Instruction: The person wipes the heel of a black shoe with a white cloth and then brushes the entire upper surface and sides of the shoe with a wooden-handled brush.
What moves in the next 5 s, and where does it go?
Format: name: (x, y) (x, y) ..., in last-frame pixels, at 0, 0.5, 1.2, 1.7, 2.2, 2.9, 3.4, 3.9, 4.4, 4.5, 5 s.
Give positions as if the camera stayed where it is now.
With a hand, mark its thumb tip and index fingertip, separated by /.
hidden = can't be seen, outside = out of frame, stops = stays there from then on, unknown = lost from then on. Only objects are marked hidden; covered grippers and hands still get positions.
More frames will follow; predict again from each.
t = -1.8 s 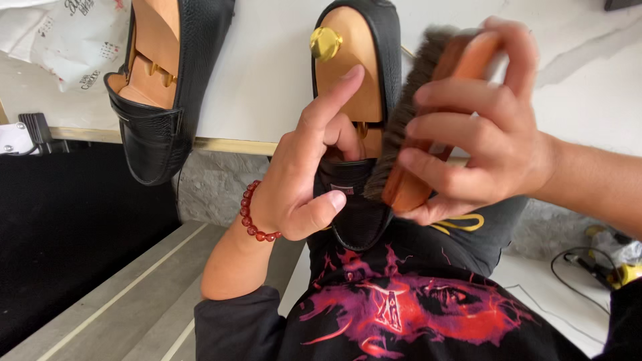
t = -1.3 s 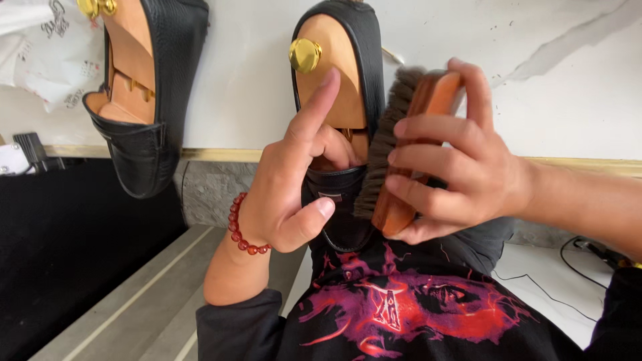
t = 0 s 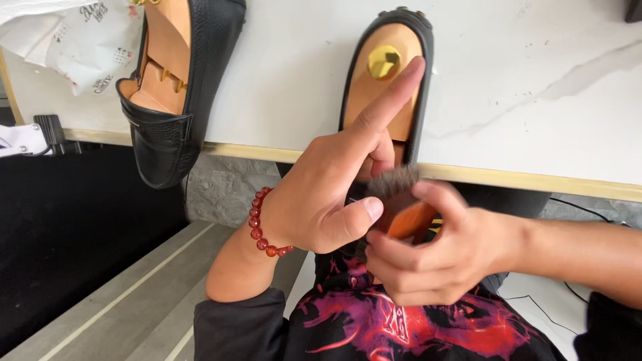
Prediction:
wooden-handled shoe brush: (406, 209) (480, 162) (510, 129) (506, 116) (452, 134) (419, 197) (572, 155) (505, 204) (514, 167) (453, 125) (469, 121)
black leather loafer with shoe tree: (383, 130) (375, 124) (380, 124) (376, 122) (365, 123) (381, 131) (407, 119) (412, 111) (415, 118) (401, 114) (405, 110)
left hand: (369, 193)/(388, 60) (355, 162)/(381, 47) (377, 150)/(418, 128) (376, 129)/(397, 90) (266, 148)/(381, 90) (290, 203)/(396, 103) (347, 217)/(390, 95) (370, 226)/(398, 110) (406, 249)/(408, 113) (407, 242)/(405, 113) (407, 239)/(402, 111)
right hand: (405, 218)/(422, 199) (424, 245)/(451, 195) (436, 198)/(486, 146) (443, 172)/(519, 105) (368, 207)/(408, 169) (415, 189)/(447, 170) (470, 215)/(550, 174) (495, 207)/(484, 189) (497, 195)/(517, 122) (464, 172)/(478, 104) (473, 168)/(501, 104)

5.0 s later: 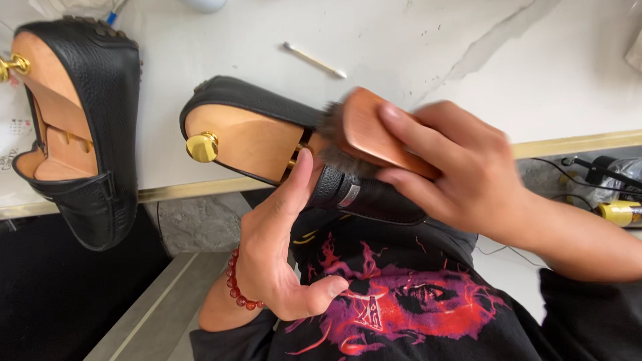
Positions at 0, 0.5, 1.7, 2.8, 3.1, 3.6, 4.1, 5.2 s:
wooden-handled shoe brush: (381, 138) (413, 160) (440, 144) (440, 191) (453, 181) (472, 154) (433, 175) (428, 147)
black leather loafer with shoe tree: (306, 150) (307, 149) (306, 155) (296, 155) (320, 154) (332, 162) (323, 153) (305, 164)
left hand: (339, 270)/(302, 153) (331, 265)/(287, 146) (283, 197)/(311, 151) (290, 218)/(288, 133) (320, 227)/(306, 133) (369, 227)/(327, 163) (333, 196)/(353, 162) (313, 227)/(290, 145)
right hand: (398, 180)/(402, 120) (414, 195)/(411, 136) (447, 179)/(399, 165) (449, 207)/(464, 181) (459, 192)/(473, 143) (468, 180)/(499, 109) (443, 226)/(408, 171) (383, 220)/(390, 159)

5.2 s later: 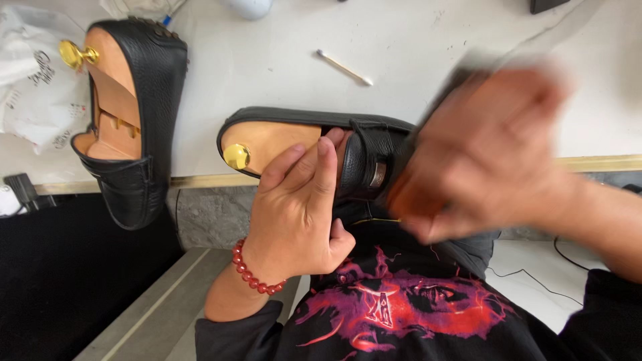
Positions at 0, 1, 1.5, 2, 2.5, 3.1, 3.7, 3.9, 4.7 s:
wooden-handled shoe brush: (451, 145) (469, 143) (448, 117) (447, 95) (498, 89) (410, 199) (504, 156) (473, 173) (481, 115)
black leather loafer with shoe tree: (331, 152) (331, 151) (343, 154) (346, 157) (344, 157) (337, 158) (341, 147) (349, 146) (365, 108)
left hand: (331, 215)/(321, 131) (344, 218)/(328, 129) (345, 220)/(337, 125) (344, 221)/(348, 144) (344, 222)/(348, 143) (343, 225)/(348, 144) (337, 212)/(348, 138) (337, 209)/(349, 140) (318, 207)/(351, 141)
right hand: (400, 213)/(413, 154) (411, 224)/(421, 162) (442, 184)/(421, 120) (440, 156)/(425, 99) (487, 149)/(482, 71) (393, 260)/(388, 249) (409, 201)/(467, 155) (394, 205)/(434, 182) (408, 165)/(473, 125)

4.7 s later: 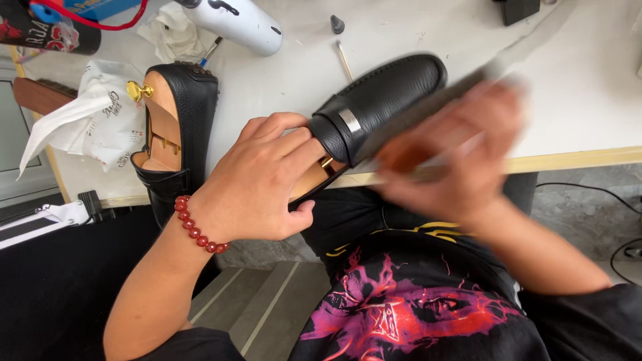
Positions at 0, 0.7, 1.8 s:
wooden-handled shoe brush: (436, 120) (527, 142) (551, 135)
black leather loafer with shoe tree: (346, 122) (367, 157) (368, 154)
cotton swab: (345, 63) (345, 63) (396, 30)
left hand: (308, 205)/(329, 147) (319, 222)/(359, 178) (372, 39)/(366, 43)
right hand: (385, 167)/(426, 128) (450, 194)/(536, 149) (478, 181)/(554, 136)

